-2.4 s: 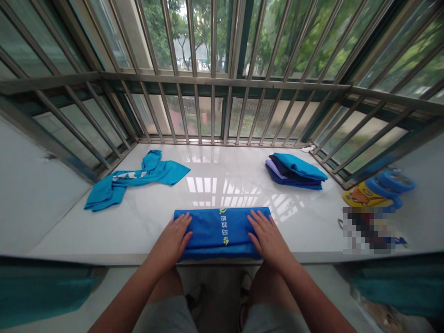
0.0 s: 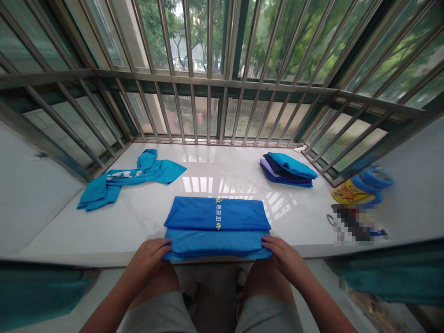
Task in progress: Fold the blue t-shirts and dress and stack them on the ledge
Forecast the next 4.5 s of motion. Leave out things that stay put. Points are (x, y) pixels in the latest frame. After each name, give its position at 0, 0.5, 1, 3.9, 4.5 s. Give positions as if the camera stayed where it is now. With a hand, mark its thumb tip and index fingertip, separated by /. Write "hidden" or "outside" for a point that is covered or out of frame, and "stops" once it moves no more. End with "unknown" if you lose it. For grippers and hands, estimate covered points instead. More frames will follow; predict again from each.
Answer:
blue t-shirt with white and yellow lettering: (218, 227) (217, 217) (241, 218) (294, 163) (292, 163)
left hand: (161, 257)/(173, 250) (175, 207)/(170, 206) (171, 208)/(170, 211) stops
right hand: (274, 253)/(260, 243) (260, 214)/(266, 219) (282, 207)/(287, 208) (277, 166)/(285, 163) (278, 165)/(282, 164)

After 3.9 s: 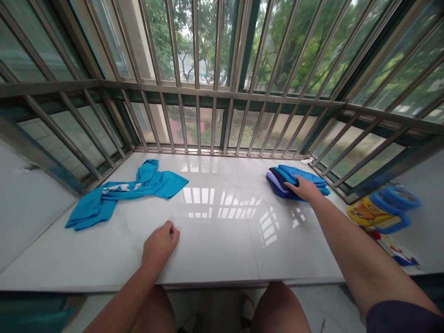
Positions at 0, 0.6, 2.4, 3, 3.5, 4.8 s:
blue t-shirt with white and yellow lettering: (304, 178) (302, 178) (318, 154) (350, 142) (303, 175) (298, 180)
bunch of folded teal, black and lavender clothes: (283, 182) (283, 182) (305, 164) (331, 163) (310, 188) (298, 193)
right hand: (286, 180)/(293, 176) (288, 179)/(290, 178) (315, 160)/(323, 164) (337, 149)/(353, 150) (284, 181)/(287, 176) (241, 250)/(243, 232)

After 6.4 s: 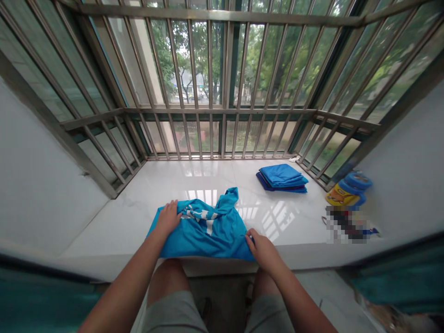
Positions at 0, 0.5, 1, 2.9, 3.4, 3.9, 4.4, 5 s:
turquoise t-shirt with large white print: (203, 228) (209, 209) (206, 228) (226, 191) (217, 237) (230, 265) (228, 260) (211, 212)
left hand: (179, 215)/(179, 203) (163, 197)/(165, 197) (193, 270)/(197, 261) (191, 196)/(191, 204) unknown
right hand: (247, 238)/(247, 238) (275, 192)/(275, 191) (224, 247)/(229, 257) (282, 184)/(287, 183) (148, 295)/(144, 290) (226, 254)/(218, 234) (223, 238)/(227, 243) (268, 168)/(271, 167)

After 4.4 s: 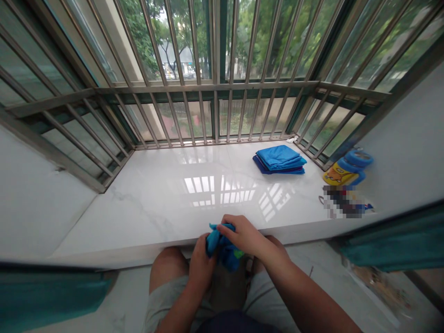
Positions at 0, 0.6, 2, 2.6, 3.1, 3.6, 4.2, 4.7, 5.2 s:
turquoise t-shirt with large white print: (225, 248) (205, 201) (216, 216) (216, 213) (217, 211) (218, 211) stops
left hand: (216, 245)/(213, 235) (169, 163)/(166, 159) (193, 187)/(194, 186) (196, 195)/(192, 187) (162, 201)/(159, 201) (163, 197)/(158, 191) (181, 223)/(178, 208) (173, 217)/(176, 211) (172, 218)/(179, 213)
right hand: (219, 226)/(224, 231) (266, 150)/(268, 149) (239, 187)/(239, 186) (230, 201)/(232, 190) (261, 191)/(264, 184) (255, 185)/(256, 179) (229, 203)/(229, 196) (202, 204)/(204, 203) (210, 223)/(210, 218)

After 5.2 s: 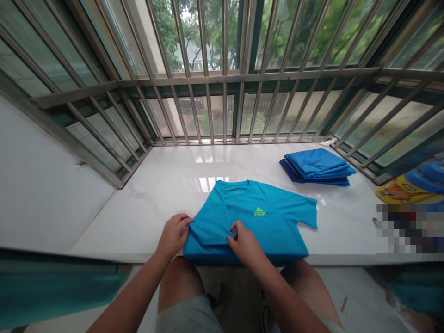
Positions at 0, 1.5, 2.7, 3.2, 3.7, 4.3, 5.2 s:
left hand: (187, 225)/(195, 219) (185, 225)/(191, 219) (184, 225)/(192, 222) (226, 205)/(229, 204) (251, 177)/(250, 183) (252, 189)/(254, 177) (221, 184)/(217, 183)
right hand: (230, 236)/(230, 231) (223, 228)/(221, 212) (212, 236)/(216, 241) (303, 202)/(313, 205) (281, 225)/(276, 222) (295, 228)/(284, 219) (248, 180)/(254, 179)

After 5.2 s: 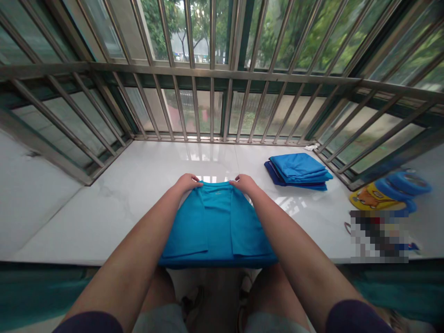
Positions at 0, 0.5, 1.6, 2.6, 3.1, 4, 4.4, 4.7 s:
turquoise t-shirt with large white print: (218, 225) (217, 233) (216, 235) (213, 232) (215, 231) (215, 230) (217, 224) (219, 218)
left hand: (203, 185)/(198, 183) (189, 227)/(192, 225) (187, 209)/(182, 208) (183, 216)/(188, 211) (176, 220)/(173, 214) (179, 205)/(181, 196) (181, 188)/(179, 188) (173, 198)/(174, 198)
right hand: (231, 181)/(237, 181) (249, 226)/(245, 223) (248, 210)/(250, 209) (238, 231)/(239, 214) (263, 210)/(264, 207) (253, 206)/(250, 196) (256, 191)/(256, 188) (268, 200)/(263, 197)

